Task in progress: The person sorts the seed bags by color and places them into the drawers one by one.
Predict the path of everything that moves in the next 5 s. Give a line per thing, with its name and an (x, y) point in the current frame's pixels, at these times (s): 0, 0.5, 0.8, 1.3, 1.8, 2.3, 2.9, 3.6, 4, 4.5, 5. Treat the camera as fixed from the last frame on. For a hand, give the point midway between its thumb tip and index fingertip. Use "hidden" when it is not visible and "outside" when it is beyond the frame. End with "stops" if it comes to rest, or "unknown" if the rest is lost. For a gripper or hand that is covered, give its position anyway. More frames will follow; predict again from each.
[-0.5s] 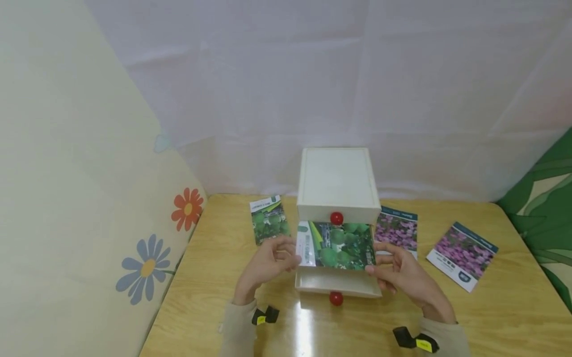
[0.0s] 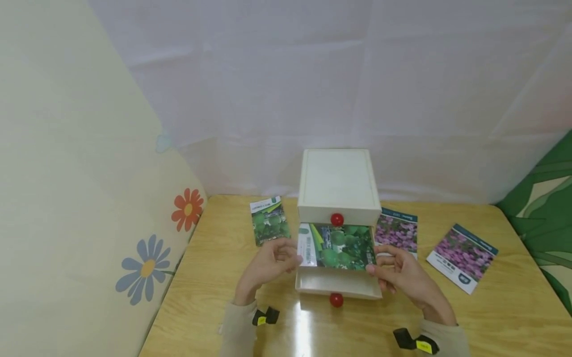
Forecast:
green seed bag: (336, 246) (337, 242) (337, 241) (337, 238) (337, 236) (337, 234) (336, 234) (335, 244) stops
left hand: (304, 257) (306, 253) (306, 253) (306, 250) (306, 247) (307, 243) (307, 243) (304, 248) (293, 249) (282, 244) (276, 229)
right hand: (374, 262) (376, 263) (375, 261) (375, 259) (376, 255) (376, 248) (376, 248) (377, 251) (364, 264) (333, 284) (297, 312)

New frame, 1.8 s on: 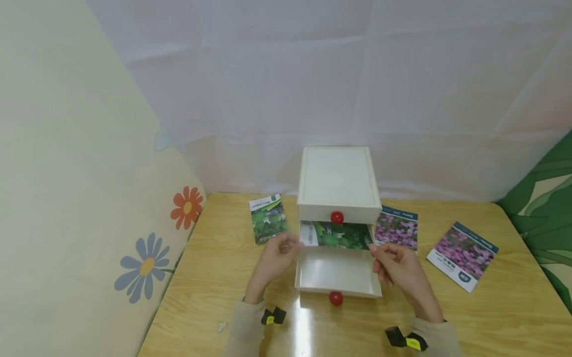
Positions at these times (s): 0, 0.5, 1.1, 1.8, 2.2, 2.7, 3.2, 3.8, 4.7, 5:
green seed bag: (269, 218) (269, 218) (269, 218) (269, 218) (269, 218) (269, 218) (270, 218) (269, 218) (264, 229) (264, 232)
left hand: (306, 245) (306, 242) (306, 242) (303, 247) (293, 247) (282, 242) (275, 228) (270, 232) (266, 245) (260, 241)
right hand: (376, 253) (376, 247) (375, 247) (377, 250) (363, 263) (333, 283) (296, 311) (272, 314) (270, 275) (273, 268)

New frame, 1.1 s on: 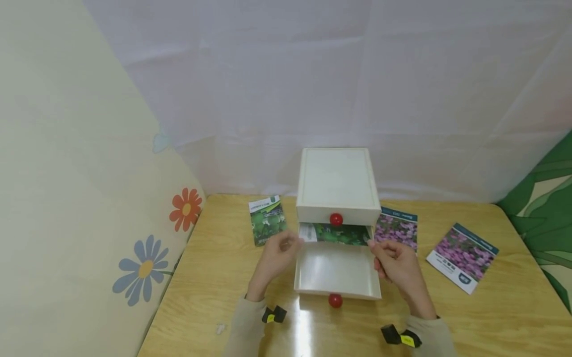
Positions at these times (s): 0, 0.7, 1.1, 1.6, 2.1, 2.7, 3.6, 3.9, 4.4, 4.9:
green seed bag: (268, 219) (268, 219) (268, 219) (268, 219) (269, 219) (268, 219) (263, 230) (263, 234) stops
left hand: (305, 243) (303, 249) (292, 249) (281, 244) (275, 229) (270, 234) (265, 247) (260, 242) (254, 220) (250, 220)
right hand: (375, 248) (377, 251) (363, 265) (332, 285) (295, 314) (271, 316) (269, 277) (272, 270) (270, 263) (269, 257)

